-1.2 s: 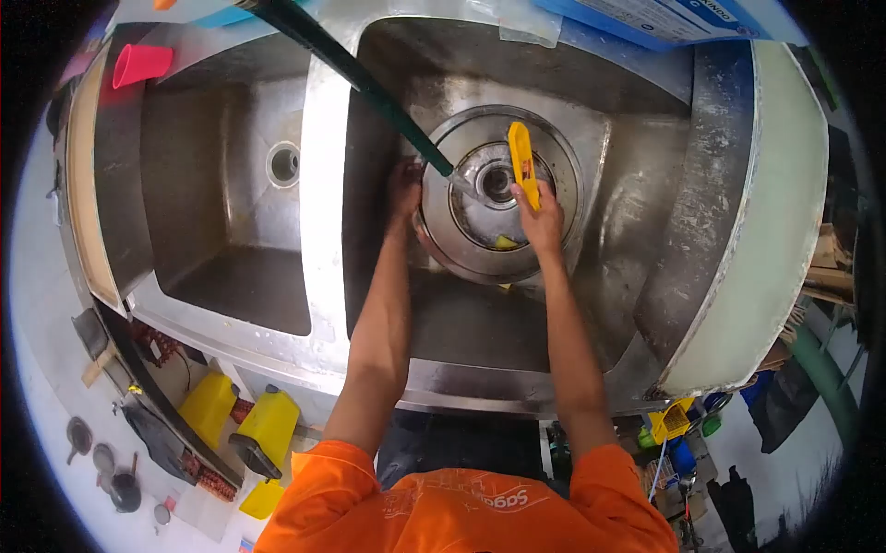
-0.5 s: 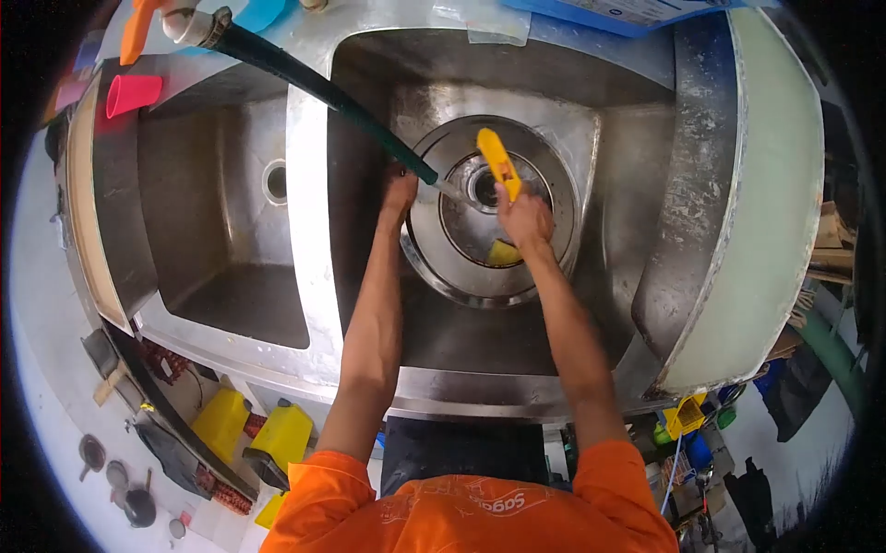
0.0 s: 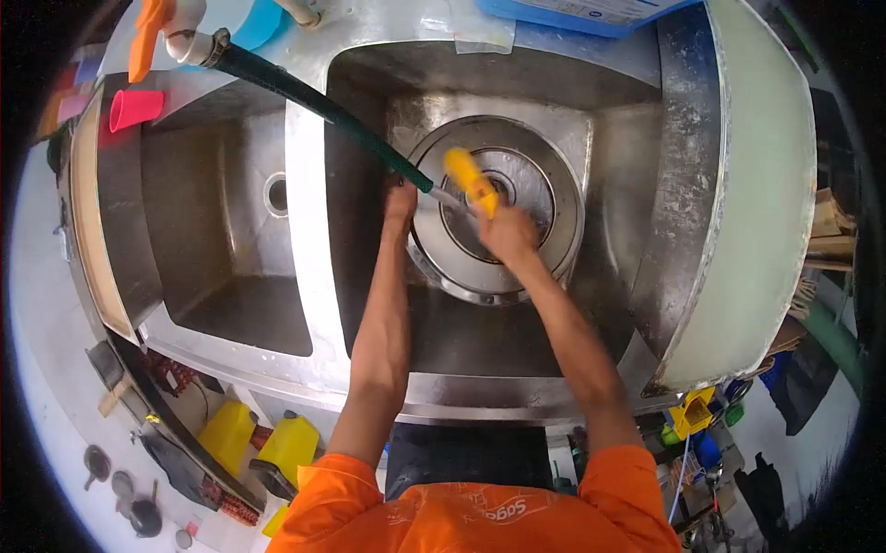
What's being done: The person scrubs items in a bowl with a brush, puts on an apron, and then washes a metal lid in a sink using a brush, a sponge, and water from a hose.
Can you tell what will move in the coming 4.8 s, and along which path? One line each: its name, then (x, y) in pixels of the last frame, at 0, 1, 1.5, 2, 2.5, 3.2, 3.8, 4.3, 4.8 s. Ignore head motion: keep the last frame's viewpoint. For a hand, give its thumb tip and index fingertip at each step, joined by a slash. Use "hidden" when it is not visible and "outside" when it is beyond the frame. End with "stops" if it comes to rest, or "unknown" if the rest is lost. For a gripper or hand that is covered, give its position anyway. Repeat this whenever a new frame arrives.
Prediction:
round metal ring lid: (494, 209) (486, 214) (466, 183) (472, 186) (485, 206) (479, 208) (498, 225) (502, 240) (479, 277)
yellow scrub brush: (472, 184) (482, 171) (576, 170) stops
yellow sponge: (494, 261) (494, 261) (494, 261) (529, 289) hidden hidden hidden (577, 316) (577, 316)
dark green hose: (330, 109) (330, 109) (330, 109) (330, 109) (330, 109) (330, 109) (330, 109) (322, 137) (325, 130)
left hand: (407, 172)/(401, 172) (405, 179)/(406, 180) (382, 157)/(385, 162) (389, 162)/(393, 158) (394, 182)/(399, 182) (391, 191)/(392, 190) (401, 206)/(412, 210) (409, 225)/(418, 232) (374, 264)/(391, 273)
right hand: (477, 207)/(500, 208) (498, 199)/(517, 200) (511, 262)/(527, 247) (538, 288)/(540, 272) (449, 165)/(445, 152) (492, 147)/(489, 124) (462, 193)/(473, 166) (385, 230)/(397, 207) (393, 219)/(409, 211)

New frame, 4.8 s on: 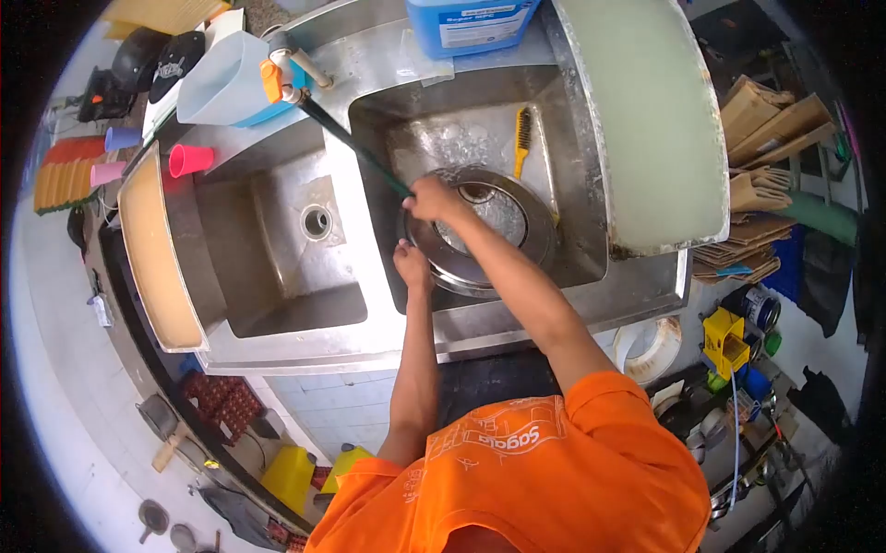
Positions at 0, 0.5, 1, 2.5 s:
round metal ring lid: (479, 231) (449, 206) (464, 233) (488, 199)
dark green hose: (357, 148) (374, 153) (381, 140) (350, 155)
left hand: (403, 238)/(416, 244) (398, 237)/(411, 244) (387, 259)/(406, 256) (453, 231)/(464, 231)
right hand: (409, 201)/(419, 195) (443, 212)/(449, 208) (489, 182)/(494, 164) (394, 213)/(397, 189)

